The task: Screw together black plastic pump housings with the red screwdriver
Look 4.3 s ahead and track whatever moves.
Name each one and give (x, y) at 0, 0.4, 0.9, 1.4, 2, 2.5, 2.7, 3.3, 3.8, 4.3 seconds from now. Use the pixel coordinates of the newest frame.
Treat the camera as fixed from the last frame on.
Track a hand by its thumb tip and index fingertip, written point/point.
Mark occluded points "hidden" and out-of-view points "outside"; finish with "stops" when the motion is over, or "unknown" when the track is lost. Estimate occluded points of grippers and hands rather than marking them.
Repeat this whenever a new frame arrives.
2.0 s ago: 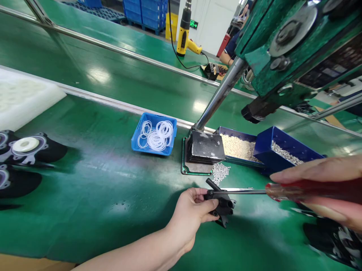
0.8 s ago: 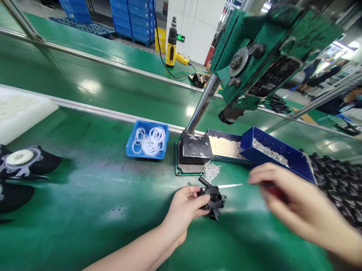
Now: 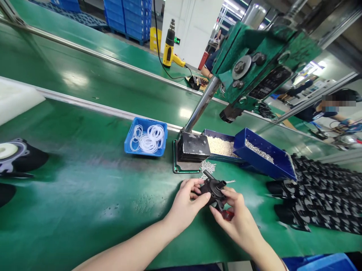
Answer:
black plastic pump housing: (214, 193) (222, 192) (216, 198) (215, 204) (218, 198) (219, 202) (215, 202) (208, 202) (209, 207) (212, 216)
red-handled screwdriver: (228, 215) (245, 228) (238, 234) (237, 238) (236, 235) (237, 236) (235, 238) (234, 225) (257, 227) (301, 199)
left hand: (208, 194)/(205, 184) (212, 193)/(213, 181) (202, 185)/(211, 176) (202, 191)/(216, 183) (199, 181)/(212, 174) (203, 186)/(214, 175) (204, 186)/(214, 176) (202, 187)/(212, 179) (209, 198)/(214, 182) (215, 209)/(221, 195)
right hand: (215, 209)/(222, 195) (233, 198)/(236, 188) (233, 202)/(232, 189) (232, 208)/(233, 195) (233, 198)/(229, 185) (237, 202)/(228, 188) (232, 206)/(230, 196) (220, 218)/(225, 197) (241, 214)/(237, 201) outside

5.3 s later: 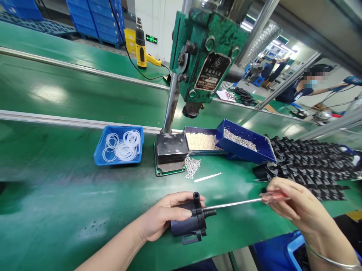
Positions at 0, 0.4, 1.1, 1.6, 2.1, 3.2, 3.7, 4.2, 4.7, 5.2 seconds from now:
black plastic pump housing: (189, 219) (185, 216) (183, 216) (184, 217) (186, 217) (187, 224) (186, 224) (187, 223) (187, 219) (185, 209)
red-handled screwdriver: (260, 199) (257, 201) (260, 204) (256, 202) (254, 203) (250, 200) (249, 202) (246, 200) (248, 200) (244, 197)
left hand: (191, 216)/(203, 200) (185, 212)/(200, 197) (184, 213)/(198, 199) (187, 216)/(199, 199) (191, 218)/(199, 198) (192, 221)/(201, 203) (192, 223)/(201, 205) (193, 220)/(201, 202) (193, 215)/(200, 198) (190, 203)/(193, 189)
right hand: (273, 180)/(264, 191) (281, 198)/(277, 200) (278, 206)/(264, 199) (277, 209)/(266, 198) (271, 205)/(260, 196) (263, 204)/(259, 195) (257, 207)/(252, 195) (252, 202)/(248, 194) (254, 204)/(251, 194) (253, 205)/(249, 194)

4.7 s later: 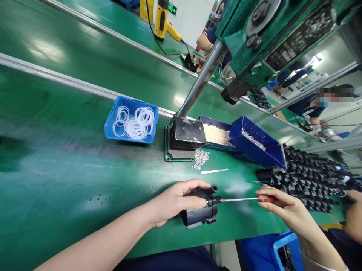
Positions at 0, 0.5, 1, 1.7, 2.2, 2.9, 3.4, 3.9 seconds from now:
black plastic pump housing: (200, 209) (196, 198) (195, 191) (193, 191) stops
red-handled screwdriver: (253, 199) (250, 196) (239, 187) (238, 191) (236, 189) stops
left hand: (208, 205)/(213, 190) (204, 194)/(205, 180) (202, 191)/(207, 179) (200, 182)/(200, 174) (196, 178)/(198, 169) (196, 179)/(199, 169) (197, 178)/(199, 168) (200, 178)/(199, 170)
right hand: (260, 204)/(257, 194) (259, 205)/(255, 194) (246, 200)/(242, 194) (249, 203)/(243, 199) (248, 202)/(242, 199) (246, 202)/(240, 198) (245, 202)/(239, 198) (242, 201)/(237, 196)

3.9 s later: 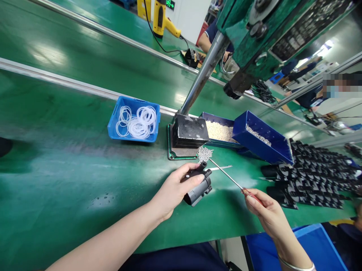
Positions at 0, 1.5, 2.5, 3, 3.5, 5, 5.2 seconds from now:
black plastic pump housing: (197, 186) (216, 187) (231, 186) (232, 186) (227, 192) stops
red-handled screwdriver: (238, 185) (239, 173) stops
left hand: (204, 175)/(203, 168) (214, 192)/(213, 172) (205, 168)/(205, 166) (205, 166)/(207, 170) (219, 180)/(210, 180) (212, 187)/(210, 184) (215, 190)/(214, 184)
right hand: (247, 198)/(242, 193) (209, 203)/(228, 174) (223, 191)/(238, 176) (225, 192)/(239, 176) (220, 198)/(235, 184) stops

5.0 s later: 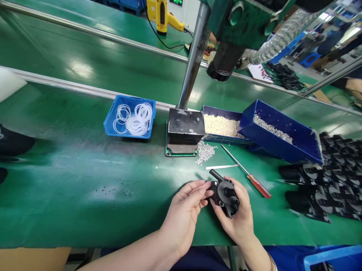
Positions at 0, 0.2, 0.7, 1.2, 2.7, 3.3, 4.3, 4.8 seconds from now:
left hand: (206, 187)/(206, 183) (208, 191)/(210, 184) (211, 184)/(206, 181) (212, 183)/(207, 179) unknown
right hand: (217, 201)/(234, 187) (217, 201)/(234, 187) (216, 201)/(235, 186) (216, 200)/(235, 187) (210, 198)/(231, 181) (219, 202)/(233, 184) stops

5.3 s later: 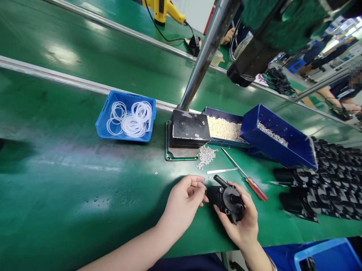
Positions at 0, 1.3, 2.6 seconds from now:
left hand: (205, 188)/(206, 182) (221, 183)/(220, 188) (212, 180)/(216, 186)

